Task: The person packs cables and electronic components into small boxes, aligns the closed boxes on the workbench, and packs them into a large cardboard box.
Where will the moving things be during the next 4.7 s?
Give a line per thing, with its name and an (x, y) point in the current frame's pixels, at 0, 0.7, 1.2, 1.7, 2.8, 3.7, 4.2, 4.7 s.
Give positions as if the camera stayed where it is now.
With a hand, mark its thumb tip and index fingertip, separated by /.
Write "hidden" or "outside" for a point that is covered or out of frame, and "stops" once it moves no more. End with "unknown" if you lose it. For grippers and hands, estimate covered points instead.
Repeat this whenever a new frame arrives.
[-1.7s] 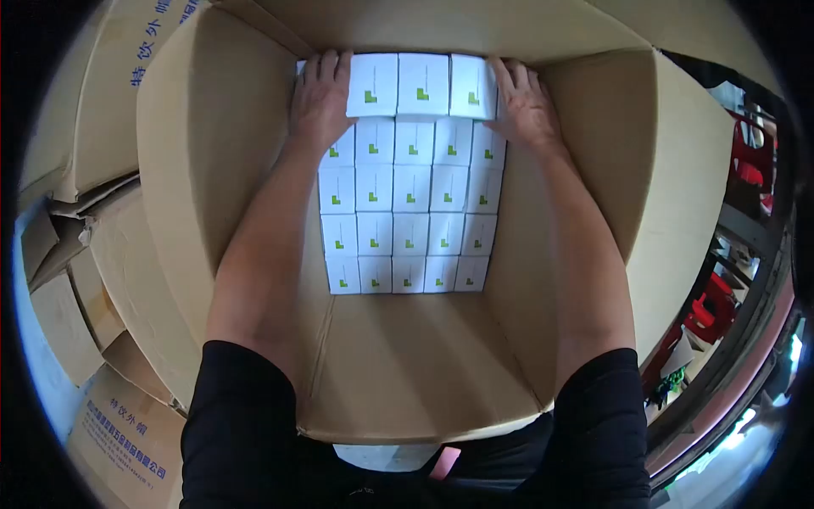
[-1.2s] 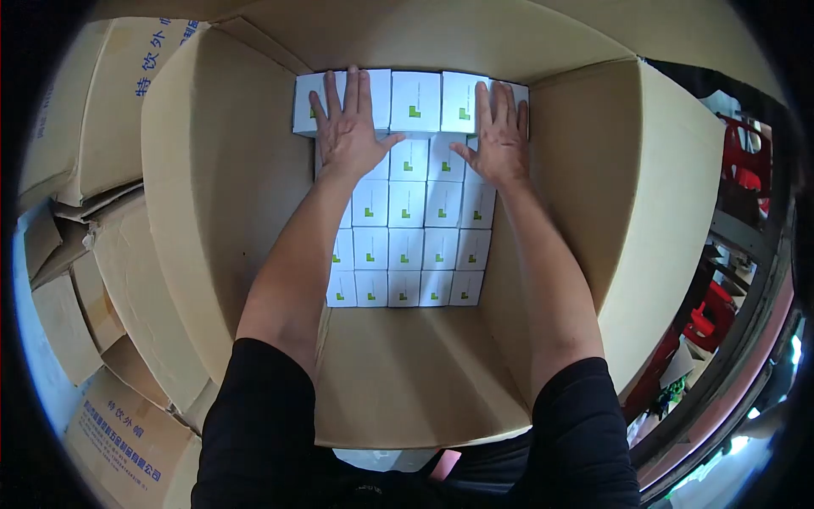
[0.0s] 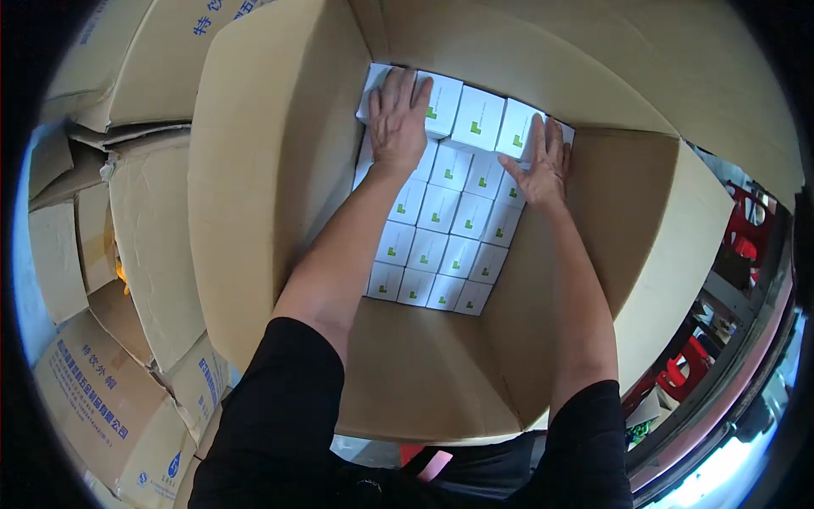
small white box with green logo: hidden hidden hidden (778, 368) (778, 368) (769, 384) (709, 478) outside
small white box with green logo: hidden hidden hidden hidden outside outside (690, 505) outside
left hand: (424, 107)/(426, 82) (464, 142)/(471, 97) (432, 140)/(417, 82) unknown
right hand: (498, 159)/(539, 115) (494, 153)/(534, 110) (498, 161)/(537, 126) outside outside outside outside/(688, 504) outside

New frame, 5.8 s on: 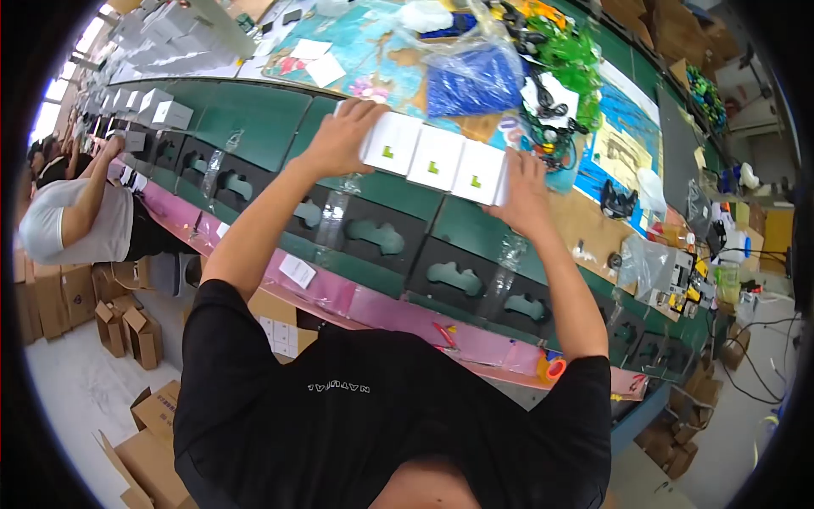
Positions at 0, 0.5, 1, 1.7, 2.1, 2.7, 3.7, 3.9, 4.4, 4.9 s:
small white box with green logo: (355, 130) (297, 140) (301, 141) (213, 347) (258, 415) (233, 380) (258, 350) stops
small white box with green logo: (393, 143) (319, 144) (324, 146) (229, 341) (256, 406) (230, 368) (258, 338) stops
row of three white boxes with green logos: (478, 172) (394, 153) (397, 155) (275, 318) (254, 378) (220, 346) (251, 318) stops
left hand: (369, 165)/(386, 107) (304, 169)/(311, 116) (307, 172)/(316, 119) (244, 348)/(199, 322) (280, 410)/(250, 401) (241, 374)/(222, 371) (269, 344)/(247, 340) (268, 345)/(245, 341) (271, 332)/(250, 330) (261, 334)/(248, 344)
right hand: (492, 206)/(514, 149) (410, 188)/(418, 123) (413, 189)/(421, 129) (333, 294)/(273, 256) (271, 371)/(235, 364) (236, 331)/(215, 328) (265, 307)/(245, 305) (264, 312)/(242, 309) (255, 322)/(266, 322) (256, 297)/(270, 297)

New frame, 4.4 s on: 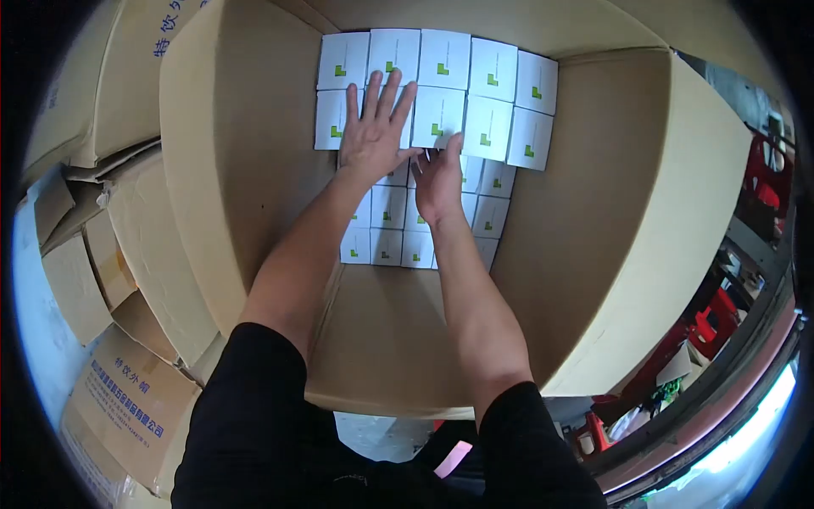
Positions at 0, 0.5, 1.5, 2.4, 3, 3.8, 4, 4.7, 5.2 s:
row of three white boxes with green logos: (487, 129) (485, 126) (528, 192) stops
left hand: (417, 162)/(413, 90) (424, 157)/(375, 106) unknown
right hand: (464, 135)/(438, 132) (539, 143)/(505, 144) (455, 503)/(456, 471) outside outside outside outside outside outside

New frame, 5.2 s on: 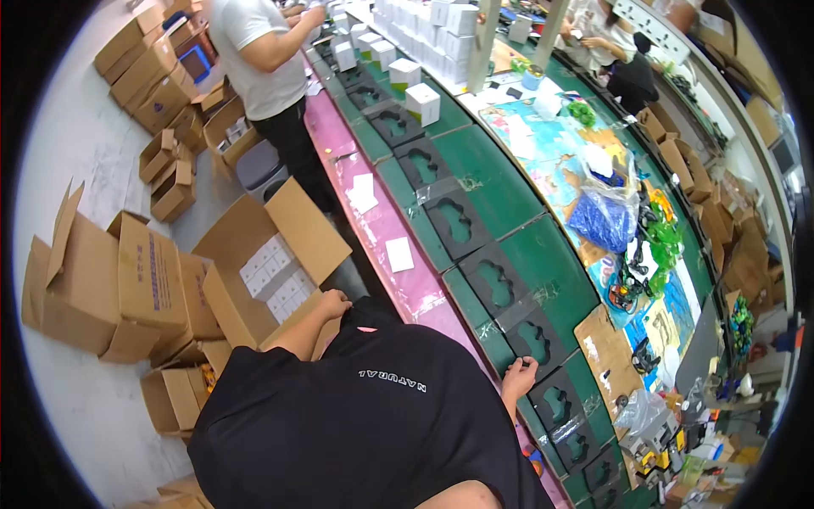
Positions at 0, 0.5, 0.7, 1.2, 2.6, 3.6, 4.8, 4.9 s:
small white box with green logo: (422, 104) (422, 104) (426, 109) (443, 122) (499, 182) (507, 190) stops
small white box with green logo: (404, 76) (404, 76) (404, 76) (404, 76) (485, 160) (488, 177) stops
small white box with green logo: (383, 55) (383, 55) (383, 55) (383, 55) (383, 55) (463, 91) hidden hidden
small white box with green logo: (369, 46) (369, 46) (369, 46) (369, 46) (369, 46) (369, 46) (380, 59) (378, 61)
left hand: (352, 305)/(347, 302) (402, 158)/(386, 142) (428, 112)/(406, 89) (439, 114)/(445, 86) (469, 148)/(499, 121) (454, 106)/(476, 88) (385, 55)/(374, 50) (383, 57)/(374, 54)
right hand: (519, 360)/(524, 360) (521, 355)/(522, 358) (507, 328)/(509, 331) (483, 210)/(499, 204) (474, 161)/(500, 133) (484, 174)/(513, 148) (498, 194)/(523, 167) (499, 194)/(524, 169)

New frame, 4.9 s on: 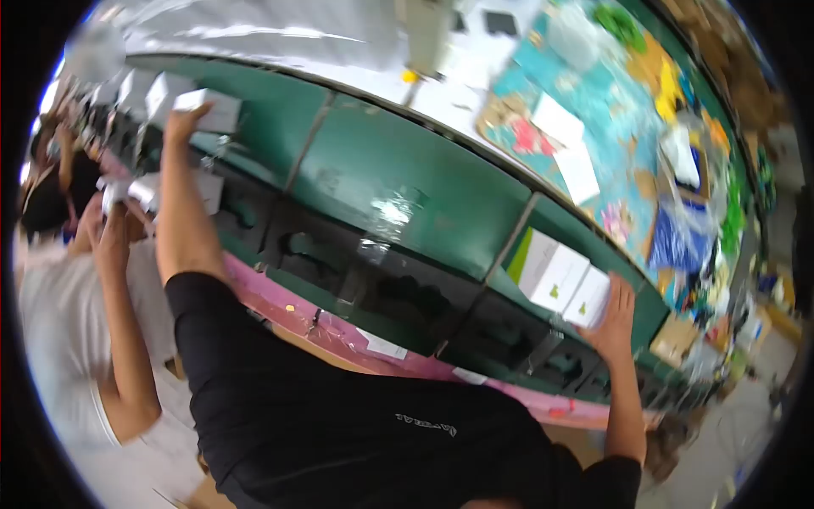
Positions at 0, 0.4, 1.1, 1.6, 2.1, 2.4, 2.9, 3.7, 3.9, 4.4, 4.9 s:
small white box with green logo: (589, 298) (591, 300) (636, 320) (641, 325) (640, 319) (639, 323) (644, 328) (647, 330) (649, 333) (656, 342) (657, 342)
small white box with green logo: (548, 272) (548, 272) (607, 298) (629, 318) (629, 318) (629, 318) (629, 318) (629, 318) (629, 318) (641, 327) (642, 328)
small white box with green logo: hidden hidden (592, 293) (613, 306) (613, 306) (613, 306) (613, 306) (613, 306) (613, 306) (624, 313) (627, 314)
small white box with green logo: (210, 111) (363, 146) (548, 256) (570, 267) (580, 275) (580, 275) (580, 275) (580, 275) (580, 275) (585, 276) (588, 278)
small white box with green logo: (167, 95) (167, 95) (167, 95) (167, 95) (167, 95) (167, 95) (184, 98) (398, 198) (407, 191) (584, 288) (594, 292)
left hand: (212, 105)/(196, 106) (347, 177)/(340, 105) (552, 305)/(596, 254) (574, 319)/(617, 269) (548, 276)/(552, 226) (212, 114)/(187, 115) (186, 92)/(164, 109) (411, 234)/(392, 153) (393, 225)/(421, 136) (561, 312)/(605, 256) (574, 314)/(616, 267)
right hand: (582, 323)/(613, 275) (585, 325)/(617, 279) (600, 333)/(640, 288) (610, 329)/(646, 292) (612, 334)/(650, 297) (613, 335)/(651, 296) (618, 334)/(653, 298) (620, 344)/(659, 303) (620, 352)/(660, 306) (625, 348)/(659, 309) (629, 351)/(663, 311)

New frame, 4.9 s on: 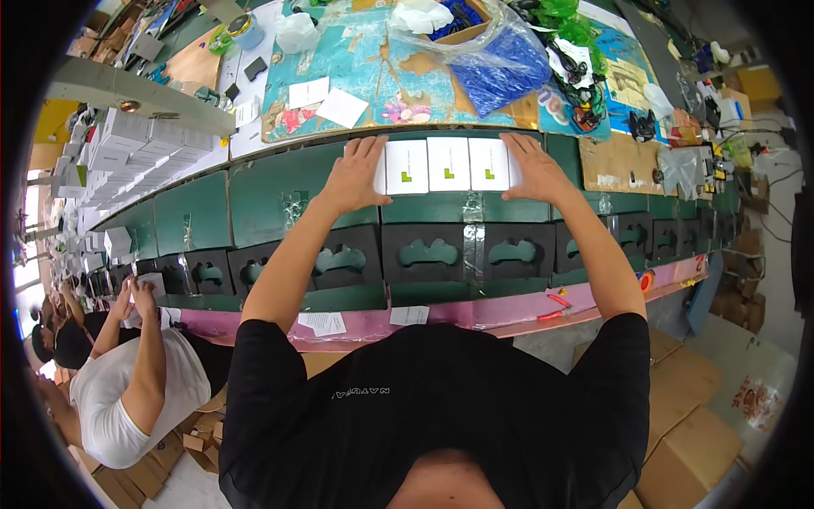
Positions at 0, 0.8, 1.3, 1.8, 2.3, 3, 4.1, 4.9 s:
small white box with green logo: (523, 164) (551, 178) (567, 286) (431, 397) (354, 409) (353, 371) (353, 362) (353, 362)
small white box with green logo: (488, 164) (514, 210) (549, 363) (437, 451) (361, 443) (355, 397) (359, 375) (360, 377)
small white box with green logo: (449, 164) (459, 210) (518, 363) (432, 444) (368, 439) (365, 396) (365, 385) (365, 385)
small white box with green logo: (407, 167) (406, 217) (494, 375) (432, 454) (374, 450) (369, 411) (370, 397) (371, 400)
small white box with green logo: (369, 169) (356, 242) (477, 407) (433, 470) (379, 458) (377, 417) (377, 406) (377, 406)
left hand: (386, 199)/(382, 138) (390, 269)/(368, 203) (499, 391)/(467, 388) (445, 452)/(414, 460) (386, 447)/(365, 453) (383, 412)/(364, 415) (375, 393)/(385, 387) (396, 432)/(397, 429)
right hand: (510, 197)/(505, 134) (537, 226)/(532, 157) (577, 325)/(538, 323) (457, 418)/(413, 432) (370, 421)/(344, 427) (365, 378)/(343, 382) (361, 365)/(368, 359) (420, 408)/(419, 398)

